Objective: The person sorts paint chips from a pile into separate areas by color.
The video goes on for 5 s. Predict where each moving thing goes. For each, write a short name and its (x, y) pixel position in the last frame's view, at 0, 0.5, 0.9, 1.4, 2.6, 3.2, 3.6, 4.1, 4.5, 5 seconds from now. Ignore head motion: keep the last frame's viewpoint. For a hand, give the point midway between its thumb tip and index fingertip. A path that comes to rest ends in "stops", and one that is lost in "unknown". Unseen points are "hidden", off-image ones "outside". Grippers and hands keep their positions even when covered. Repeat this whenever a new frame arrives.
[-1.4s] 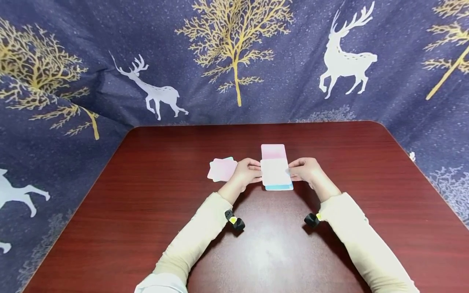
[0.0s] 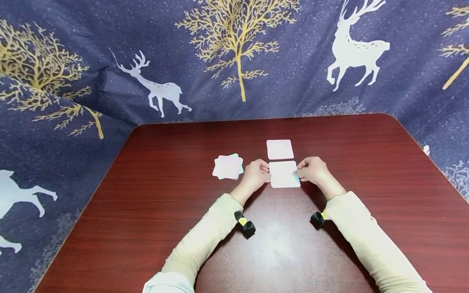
pink square paint chip: (228, 167) (228, 167) (228, 167) (228, 167) (225, 166) (225, 167) (226, 165) (225, 164) (231, 155) (253, 143)
left hand: (269, 172) (269, 173) (268, 167) (247, 150) (218, 157) (218, 158) (216, 157) (215, 156) (220, 148) (240, 138)
right hand: (296, 172) (296, 172) (296, 166) (267, 158) (236, 162) (235, 162) (236, 163) (236, 163) (243, 153) (266, 140)

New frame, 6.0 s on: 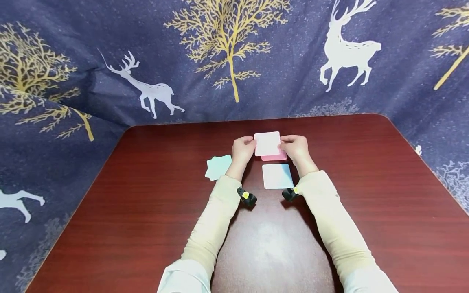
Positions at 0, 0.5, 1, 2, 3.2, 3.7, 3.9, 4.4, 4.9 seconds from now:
pink square paint chip: (267, 143) (271, 147) (274, 149) (268, 153) stops
left hand: (254, 138) (257, 140) (260, 142) (239, 138) (209, 157) (209, 160) (209, 160) (207, 162) (206, 157)
right hand: (280, 142) (282, 142) (282, 144) (257, 142) (232, 159) (231, 159) (231, 160) stops

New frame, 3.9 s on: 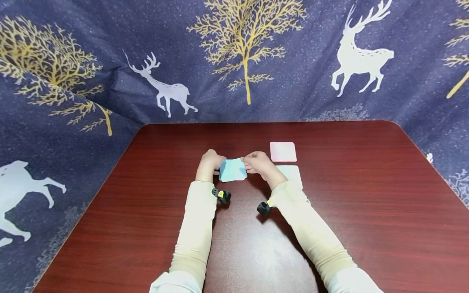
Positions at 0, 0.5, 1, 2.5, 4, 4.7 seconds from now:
light blue square paint chip: (233, 169) (233, 170) (230, 166) (283, 165) (286, 177) (287, 176)
left hand: (221, 158) (219, 160) (218, 155) (268, 158) (272, 169) (245, 148)
right hand: (242, 160) (242, 162) (242, 163) (294, 162) (297, 174) (273, 156)

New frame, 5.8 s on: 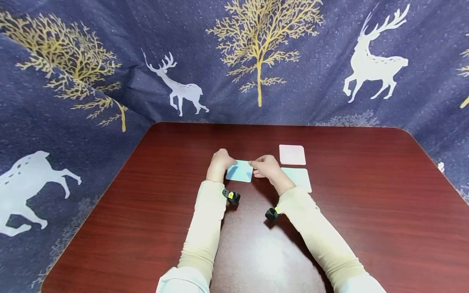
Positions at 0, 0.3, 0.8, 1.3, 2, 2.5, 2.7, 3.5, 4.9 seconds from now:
light blue square paint chip: (240, 171) (239, 171) (239, 170) (240, 170) (240, 169) (240, 168) (240, 168) (238, 166) (290, 165)
left hand: (231, 159) (232, 161) (231, 161) (229, 157) (222, 169) (224, 173) (225, 174) (225, 170) (273, 168)
right hand: (250, 163) (250, 162) (250, 162) (250, 162) (253, 161) (252, 161) (251, 160) (251, 161) (301, 157)

